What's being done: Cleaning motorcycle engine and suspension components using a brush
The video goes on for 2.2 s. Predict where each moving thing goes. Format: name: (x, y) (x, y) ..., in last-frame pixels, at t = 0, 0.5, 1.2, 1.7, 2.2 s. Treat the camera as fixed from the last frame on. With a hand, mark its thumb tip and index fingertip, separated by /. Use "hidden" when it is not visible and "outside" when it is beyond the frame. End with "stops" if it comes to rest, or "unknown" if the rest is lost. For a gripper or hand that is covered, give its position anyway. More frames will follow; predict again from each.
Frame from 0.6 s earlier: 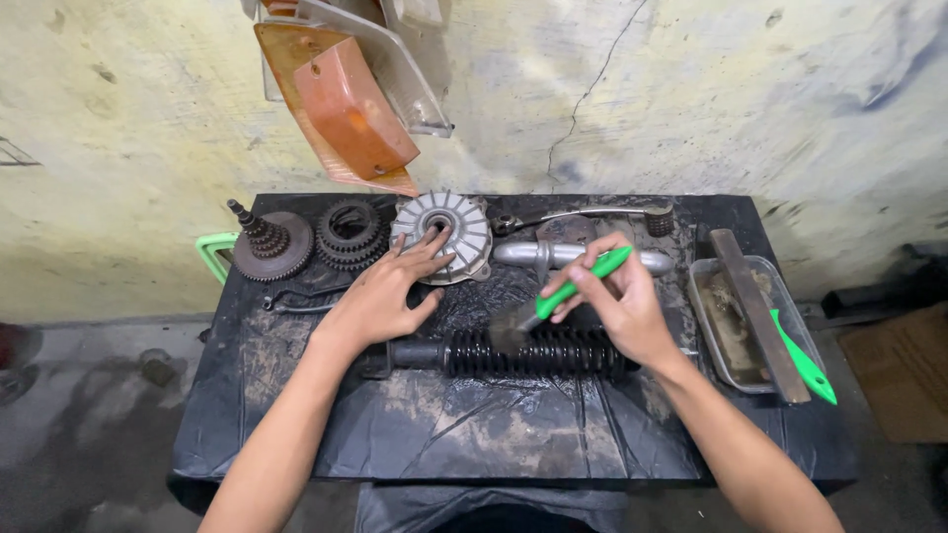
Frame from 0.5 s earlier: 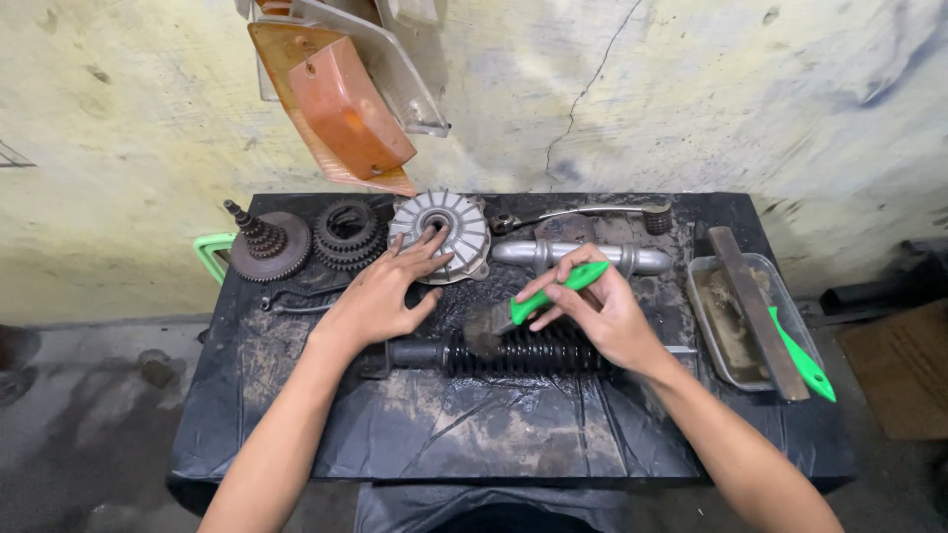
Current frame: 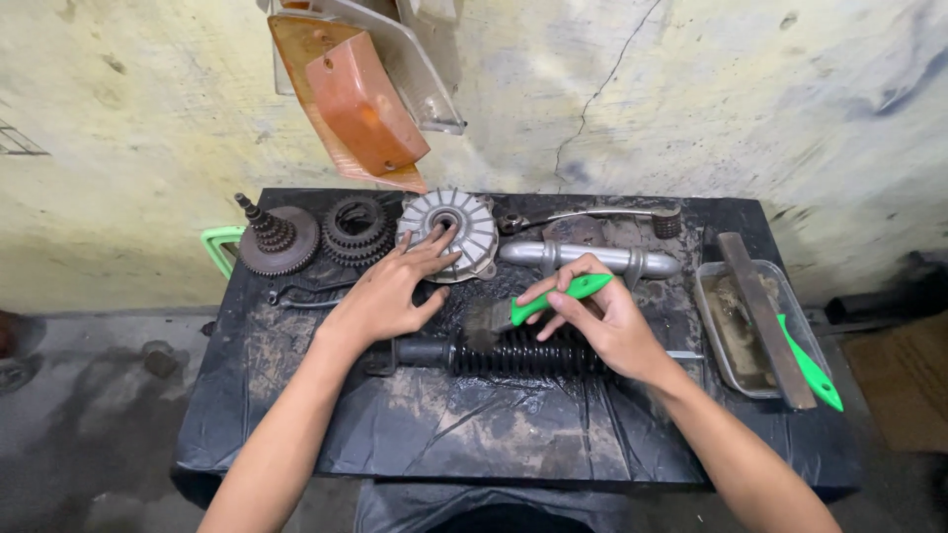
green-handled paintbrush: (538, 305) (529, 310) (518, 359) (523, 323) (526, 341)
right hand: (552, 297)/(559, 292) (542, 308)/(552, 303) (526, 353)/(539, 349) (539, 318)/(550, 317) (541, 335)/(556, 335)

